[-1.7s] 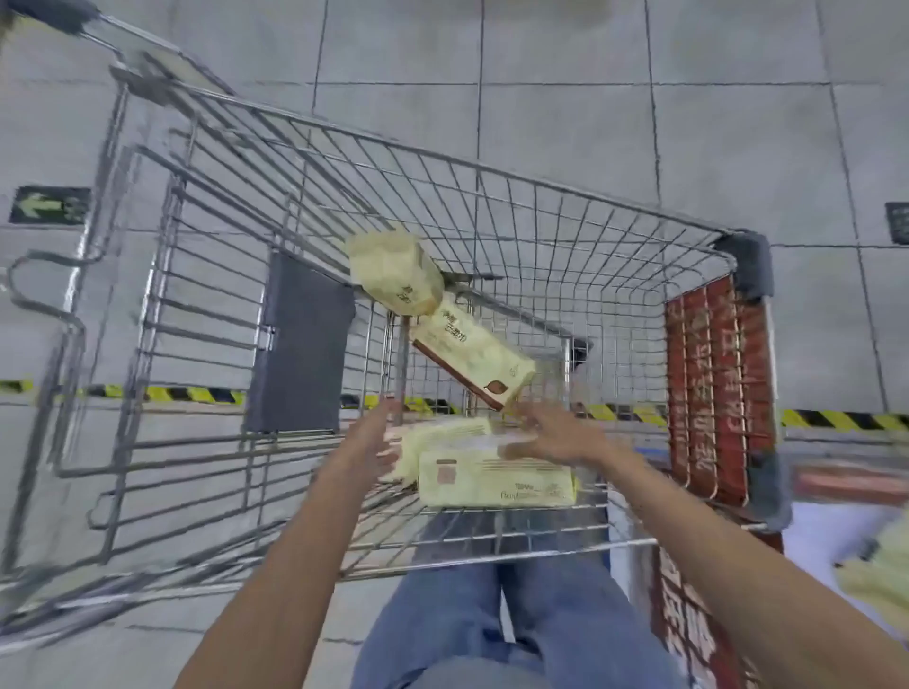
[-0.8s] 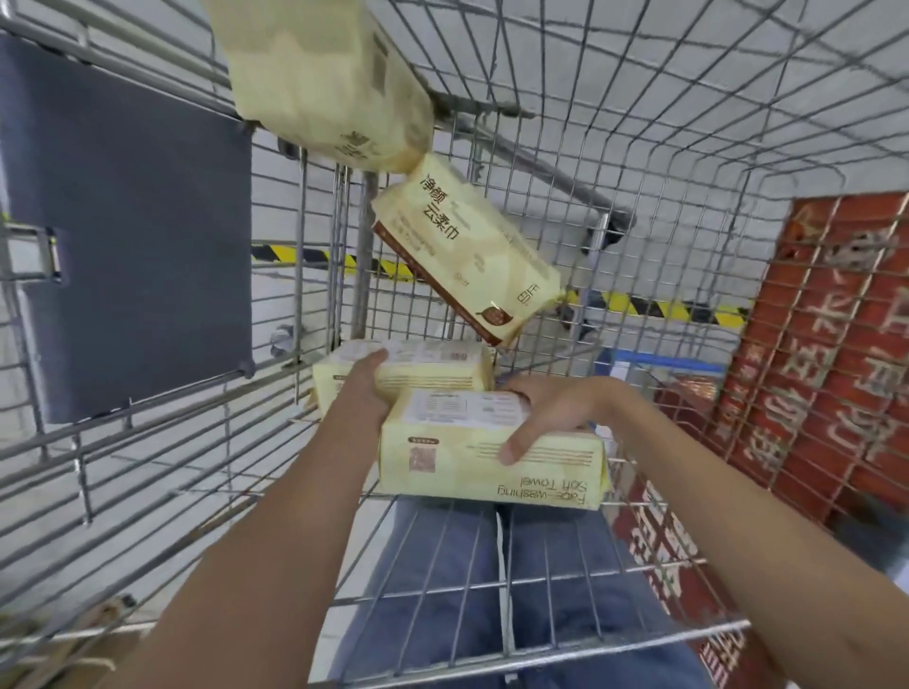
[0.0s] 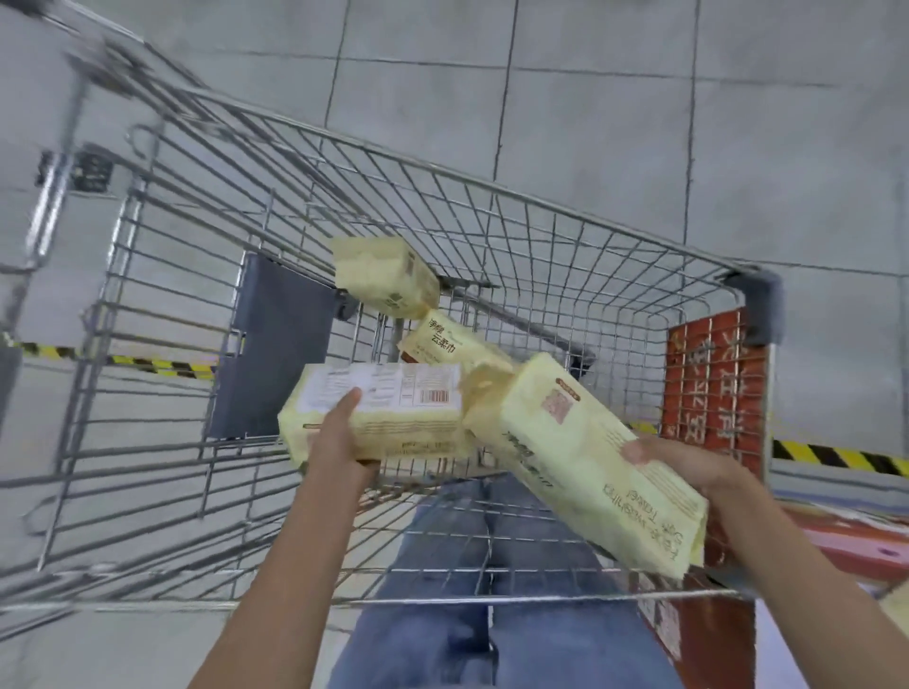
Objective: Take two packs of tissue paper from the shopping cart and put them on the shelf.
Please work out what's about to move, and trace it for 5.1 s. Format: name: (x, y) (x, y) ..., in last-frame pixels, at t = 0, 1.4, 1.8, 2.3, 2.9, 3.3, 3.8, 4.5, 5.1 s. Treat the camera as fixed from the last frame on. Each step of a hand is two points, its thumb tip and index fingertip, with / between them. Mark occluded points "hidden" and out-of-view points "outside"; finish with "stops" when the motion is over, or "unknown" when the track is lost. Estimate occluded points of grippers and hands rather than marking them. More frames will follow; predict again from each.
yellow tissue pack: (594, 466) hidden hidden outside outside outside stops
yellow tissue pack: (376, 412) outside outside outside outside outside outside outside outside
left hand: (372, 387)/(361, 400) outside outside outside outside outside outside outside outside

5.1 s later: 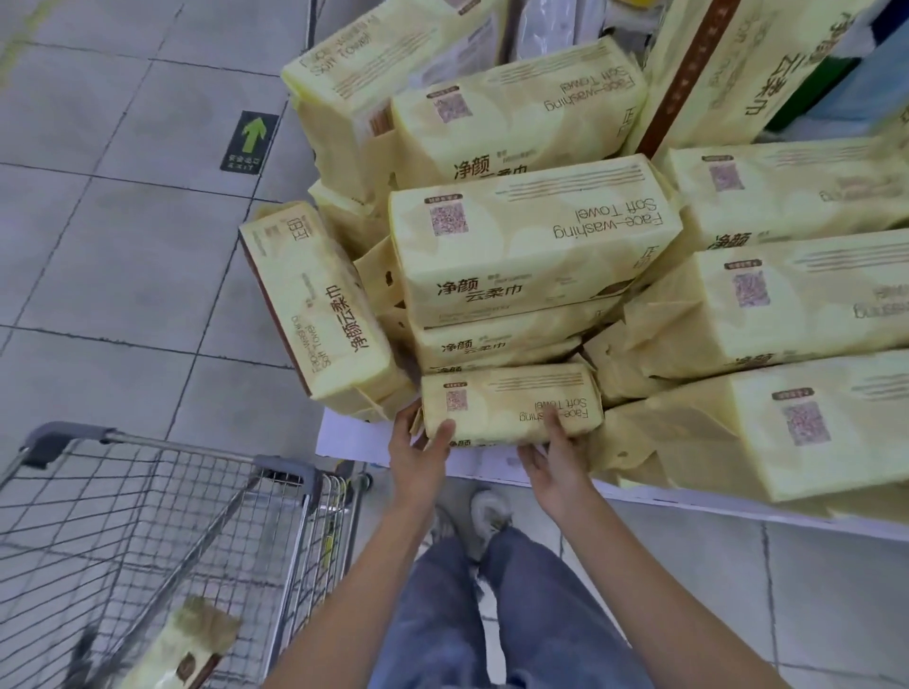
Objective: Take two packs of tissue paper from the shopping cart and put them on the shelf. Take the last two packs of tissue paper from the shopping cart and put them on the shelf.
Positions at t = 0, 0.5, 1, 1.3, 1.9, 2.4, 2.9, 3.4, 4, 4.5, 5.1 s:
yellow tissue pack: (511, 403) (521, 503) stops
yellow tissue pack: (182, 646) (182, 646) (182, 646) (182, 646) (182, 646) (187, 673) (186, 675) (121, 636) outside outside (487, 394)
yellow tissue pack: hidden outside outside outside outside outside outside outside outside outside (293, 569)
left hand: (448, 422)/(427, 399) (409, 535)/(391, 514) outside outside outside outside outside outside outside outside outside/(259, 653)
right hand: (539, 408)/(541, 408) (484, 514)/(478, 488) (389, 637)/(369, 619) outside outside outside/(149, 654) outside/(160, 667) outside/(98, 639) outside outside (487, 460)/(524, 323)

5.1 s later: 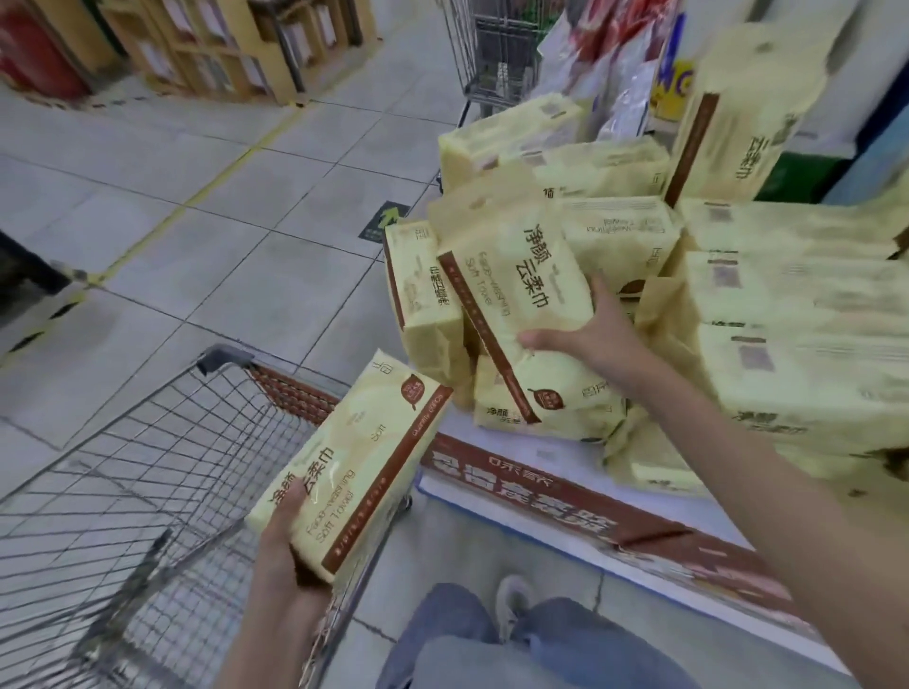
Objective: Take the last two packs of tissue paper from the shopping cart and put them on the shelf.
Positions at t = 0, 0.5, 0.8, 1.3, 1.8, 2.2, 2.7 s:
yellow tissue pack: (523, 305) (539, 319) (548, 322) (549, 361) (543, 372) stops
yellow tissue pack: (352, 466) (360, 432) (366, 414) (377, 409) (418, 334) (559, 292) (570, 300)
left hand: (309, 478)/(330, 468) (328, 438)/(342, 438) (335, 417)/(351, 416) (341, 414)/(353, 409) (372, 337)/(375, 330) (524, 312)/(492, 247) (540, 330)/(491, 253)
right hand: (515, 338)/(557, 277) (536, 365)/(546, 272) (552, 369)/(554, 273) (551, 397)/(551, 313) (580, 306)/(572, 295) (623, 264)/(613, 286) (612, 299)/(618, 328)

